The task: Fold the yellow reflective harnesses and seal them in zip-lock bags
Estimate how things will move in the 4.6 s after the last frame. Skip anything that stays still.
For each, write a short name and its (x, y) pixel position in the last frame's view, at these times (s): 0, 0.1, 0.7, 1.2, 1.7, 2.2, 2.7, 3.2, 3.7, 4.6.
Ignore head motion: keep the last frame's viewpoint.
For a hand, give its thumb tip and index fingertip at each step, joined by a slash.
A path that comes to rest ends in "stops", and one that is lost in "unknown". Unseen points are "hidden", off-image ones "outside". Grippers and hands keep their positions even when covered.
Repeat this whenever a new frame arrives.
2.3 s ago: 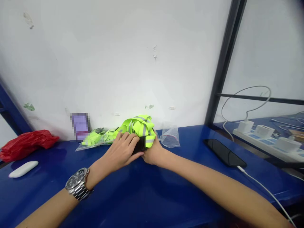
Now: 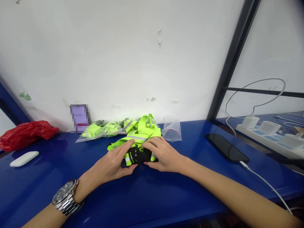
yellow reflective harness with black buckle: (140, 142) (140, 142) (141, 139) (141, 140) (141, 135) (143, 133) (145, 131) (146, 127) (149, 132) (141, 144)
left hand: (132, 163)/(135, 141) (133, 163)/(136, 142) (129, 159)/(129, 138) (132, 165)/(135, 142) (135, 161)/(141, 155) (145, 147)/(146, 149) (140, 127)/(145, 126) (141, 121)/(142, 121) (150, 135)/(148, 131) (141, 160)/(149, 152)
right hand: (146, 163)/(142, 148) (147, 162)/(142, 144) (154, 152)/(152, 134) (152, 158)/(147, 141) (148, 149)/(149, 133) (151, 146)/(151, 133) (150, 151)/(151, 136) (143, 166)/(136, 151) (158, 131)/(158, 128) (146, 159)/(137, 151)

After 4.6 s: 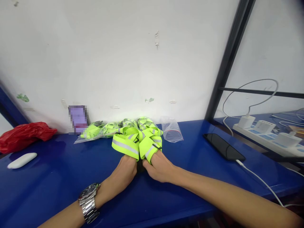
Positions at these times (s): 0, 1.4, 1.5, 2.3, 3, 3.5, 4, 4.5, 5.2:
yellow reflective harness with black buckle: (139, 144) (142, 149) (142, 148) (145, 151) (141, 141) (141, 144) (145, 144) (148, 145) (147, 143)
left hand: (139, 160)/(147, 152) (142, 165)/(148, 165) (141, 166)/(145, 168) (144, 172)/(144, 168) (131, 167)/(138, 164) (126, 165)/(135, 163) (138, 163)/(141, 160) (140, 151)/(143, 155) (142, 151)/(142, 152)
right hand: (144, 159)/(135, 151) (142, 154)/(145, 146) (143, 153)/(136, 146) (134, 143)/(137, 133) (147, 118)/(143, 116) (135, 118)/(135, 113) (147, 162)/(146, 162) (149, 154)/(154, 162) (145, 162)/(146, 156)

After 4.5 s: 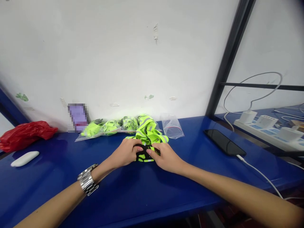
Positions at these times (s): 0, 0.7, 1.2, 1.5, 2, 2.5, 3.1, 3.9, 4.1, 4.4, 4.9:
yellow reflective harness with black buckle: (147, 141) (147, 139) (147, 140) (145, 144) (141, 147) (145, 146) (144, 145) (144, 148) (141, 150) (144, 148) (145, 146)
left hand: (140, 147)/(142, 151) (141, 147)/(141, 149) (137, 153)/(141, 155) (141, 149)/(140, 151) (141, 144)/(136, 146) (139, 144)/(143, 139) (140, 156)/(146, 145) (140, 151)/(139, 150) (143, 147)/(138, 148) (141, 143)/(143, 139) (148, 156)/(144, 140)
right hand: (148, 150)/(154, 158) (145, 158)/(146, 152) (151, 149)/(153, 155) (148, 145)/(151, 148) (144, 158)/(142, 144) (147, 156)/(144, 140) (148, 156)/(145, 143) (144, 157)/(144, 144) (143, 143)/(150, 148) (143, 140)/(151, 146) (146, 137)/(149, 137)

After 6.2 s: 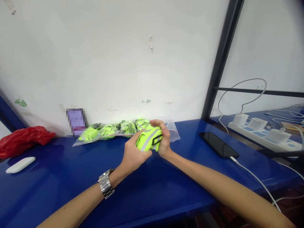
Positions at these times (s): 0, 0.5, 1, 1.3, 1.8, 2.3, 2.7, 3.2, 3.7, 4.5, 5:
yellow reflective harness with black buckle: (149, 139) (151, 142) (142, 140) (146, 154) (151, 160) (152, 150) (160, 151) (161, 155) (159, 153) (154, 153) (150, 155)
clear zip-lock bag: (172, 131) (172, 131) (172, 131) (172, 131) (172, 131) (172, 131) (172, 131) (150, 108) (121, 149) (125, 149) (128, 151)
left hand: (148, 150)/(145, 131) (162, 145)/(153, 132) (138, 148)/(140, 134) (137, 152)/(148, 144) (145, 160)/(156, 148) (146, 164)/(146, 132) (163, 129)/(161, 123) (146, 115)/(151, 109) (127, 161)/(131, 132) (136, 155)/(142, 137) (143, 159)/(148, 142)

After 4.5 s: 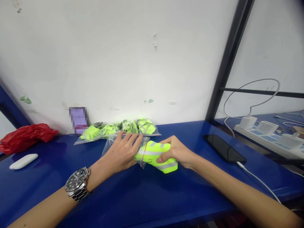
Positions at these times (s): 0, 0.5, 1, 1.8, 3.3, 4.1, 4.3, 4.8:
yellow reflective harness with black buckle: (156, 156) (152, 158) (149, 158) (142, 156) (133, 149) (142, 146) (143, 151) (144, 152)
clear zip-lock bag: (126, 151) (129, 153) (131, 153) (132, 155) (131, 150) (142, 146) (143, 151) (144, 152)
left hand: (137, 157)/(143, 138) (144, 162)/(150, 144) (148, 160)/(152, 148) (151, 165)/(152, 151) (146, 159)/(154, 149) (146, 154)/(149, 135) (149, 159)/(156, 141) (150, 161)/(157, 143)
right hand: (158, 164)/(154, 154) (150, 162)/(150, 154) (144, 156)/(150, 153) (145, 159)/(150, 156) (144, 158)/(149, 160) (147, 146)/(153, 129) (148, 150)/(149, 143) (150, 149)/(153, 148)

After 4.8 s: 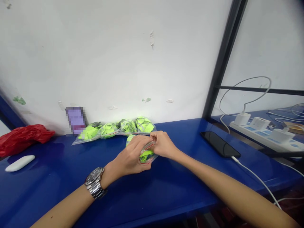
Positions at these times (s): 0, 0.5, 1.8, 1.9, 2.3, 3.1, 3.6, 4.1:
yellow reflective harness with black buckle: (142, 149) (142, 150) (138, 140) (138, 140) (135, 143) (135, 146) (134, 146) (136, 143)
clear zip-lock bag: (142, 149) (142, 150) (138, 139) (138, 140) (135, 142) (135, 145) (134, 145) (136, 142)
left hand: (148, 158)/(155, 140) (150, 159)/(159, 143) (127, 122)/(125, 125) (130, 126)/(127, 127) (129, 129)/(124, 130) (130, 131)/(126, 136) (126, 130)/(122, 136) (125, 130)/(128, 133)
right hand: (149, 146)/(151, 145) (150, 143)/(154, 145) (154, 128)/(159, 129) (155, 128)/(156, 129) (141, 144)/(145, 139) (141, 148)/(151, 146) (139, 146)/(142, 148) (154, 139)/(154, 138)

